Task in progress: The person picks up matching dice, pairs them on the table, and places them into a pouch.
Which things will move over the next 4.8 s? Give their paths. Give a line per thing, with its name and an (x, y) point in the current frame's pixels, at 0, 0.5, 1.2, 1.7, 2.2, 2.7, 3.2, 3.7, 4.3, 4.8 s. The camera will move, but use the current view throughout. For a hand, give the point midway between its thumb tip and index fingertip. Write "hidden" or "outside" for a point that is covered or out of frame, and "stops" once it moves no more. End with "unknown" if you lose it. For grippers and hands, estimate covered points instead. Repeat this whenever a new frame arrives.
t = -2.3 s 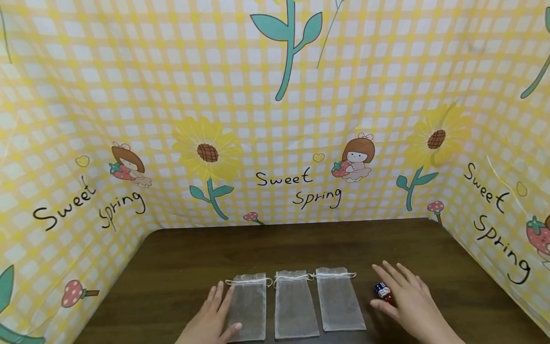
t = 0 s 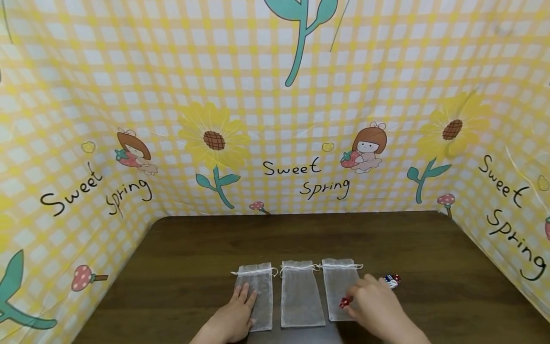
red die with white dots: (345, 303) (312, 340) hidden hidden hidden hidden hidden hidden (312, 343) (312, 343)
red die with white dots: (396, 277) (396, 277) (396, 277) (396, 277) (396, 277) (396, 277) (397, 277) (399, 275) (380, 274) (354, 297)
right hand: (337, 303) (306, 336) (311, 334) (367, 280) (389, 265) (388, 271) (387, 275) (388, 276) (368, 276) (345, 299)

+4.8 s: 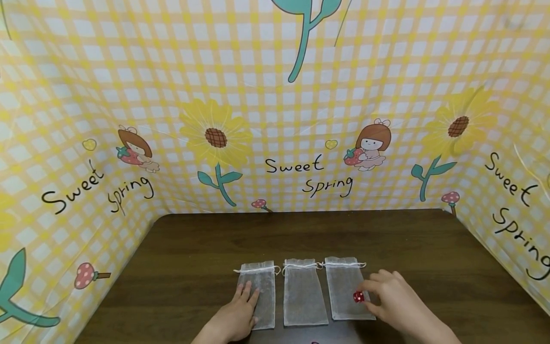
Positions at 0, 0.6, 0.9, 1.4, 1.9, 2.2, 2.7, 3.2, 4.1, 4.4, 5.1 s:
red die with white dots: (358, 297) (338, 328) (334, 339) (333, 343) hidden hidden hidden hidden hidden hidden hidden
sheer white drawstring pouch: (259, 295) (259, 295) (259, 295) (259, 295) (259, 295) (259, 295) (256, 294) (257, 290) (286, 294) (297, 301) (304, 304)
right hand: (348, 298) (327, 327) (323, 338) outside outside (322, 343) (324, 340) (324, 337) (318, 314) (317, 293) (314, 293)

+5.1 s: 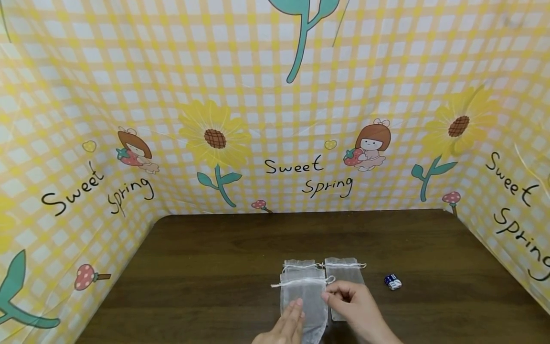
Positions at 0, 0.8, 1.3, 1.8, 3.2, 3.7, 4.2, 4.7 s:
sheer white drawstring pouch: (303, 305) (311, 294) (310, 299) (308, 312) (310, 322) (311, 324) (307, 325) (302, 316)
left hand: (293, 318) (284, 305) (258, 281) (271, 287) (277, 304) (279, 316) (278, 313) (267, 310)
right hand: (313, 294) (326, 286) (329, 291) (328, 300) (323, 308) (322, 307) (317, 316) (322, 336)

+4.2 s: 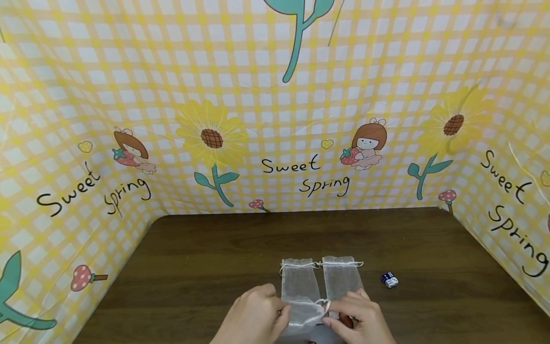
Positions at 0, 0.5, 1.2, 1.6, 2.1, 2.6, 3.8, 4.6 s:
red die with white dots: hidden hidden hidden (330, 341) (328, 342) (338, 326) (308, 298) (304, 304)
sheer white drawstring pouch: (303, 323) (299, 314) (295, 308) (294, 308) (295, 309) (296, 311) (300, 318) (301, 318)
left hand: (275, 312) (264, 309) (262, 304) (263, 305) (264, 305) (265, 303) (272, 309) (274, 303)
right hand: (314, 314) (320, 334) outside outside outside (327, 326) (298, 297) (296, 304)

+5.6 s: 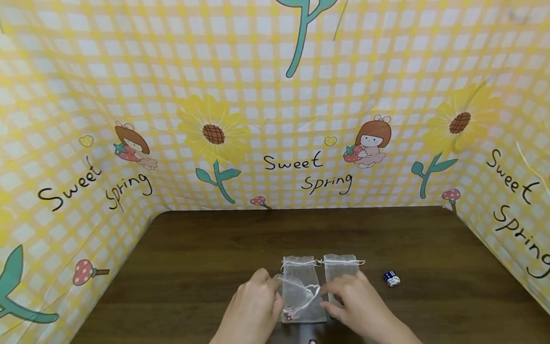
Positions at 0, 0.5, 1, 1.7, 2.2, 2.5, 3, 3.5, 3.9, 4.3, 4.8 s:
red die with white dots: (313, 341) (313, 340) (313, 339) (325, 312) (325, 289) (329, 272) (309, 286) (301, 299) (300, 305) (301, 304) hidden
red die with white dots: (289, 314) (281, 316) (277, 317) (281, 319) (281, 325) (282, 327) (285, 327) hidden hidden hidden hidden
sheer white drawstring pouch: (299, 301) (294, 301) (292, 301) (296, 303) (297, 306) (297, 308) (300, 310) (298, 313) (297, 315) (298, 315) (299, 310)
left hand: (269, 290) (265, 291) (265, 290) (268, 291) (268, 296) (268, 300) (272, 299) stops
right hand: (310, 298) (300, 332) (304, 340) (311, 315) (312, 291) (316, 272) (300, 284) (289, 297) (287, 303) (288, 303) (295, 293)

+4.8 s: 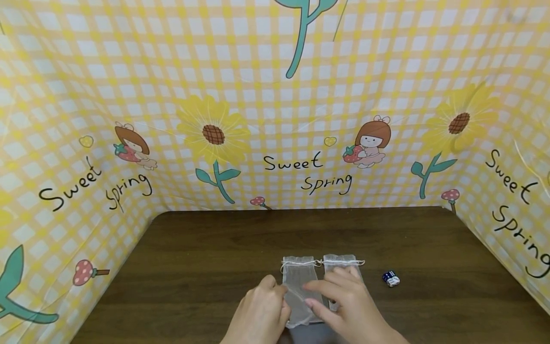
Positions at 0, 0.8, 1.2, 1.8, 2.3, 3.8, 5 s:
red die with white dots: hidden hidden (295, 317) (307, 306) (327, 327) (323, 312) (323, 316)
red die with white dots: hidden hidden hidden (302, 311) (319, 331) (314, 313) (314, 319)
sheer white drawstring pouch: (299, 310) (303, 308) (305, 306) (307, 301) (309, 312) (308, 297) (309, 297)
left hand: (275, 297) (277, 295) (279, 292) (280, 290) (269, 289) (253, 290) (243, 289)
right hand: (294, 293) (303, 306) (310, 304) (322, 286) (331, 281) (346, 273) (362, 267)

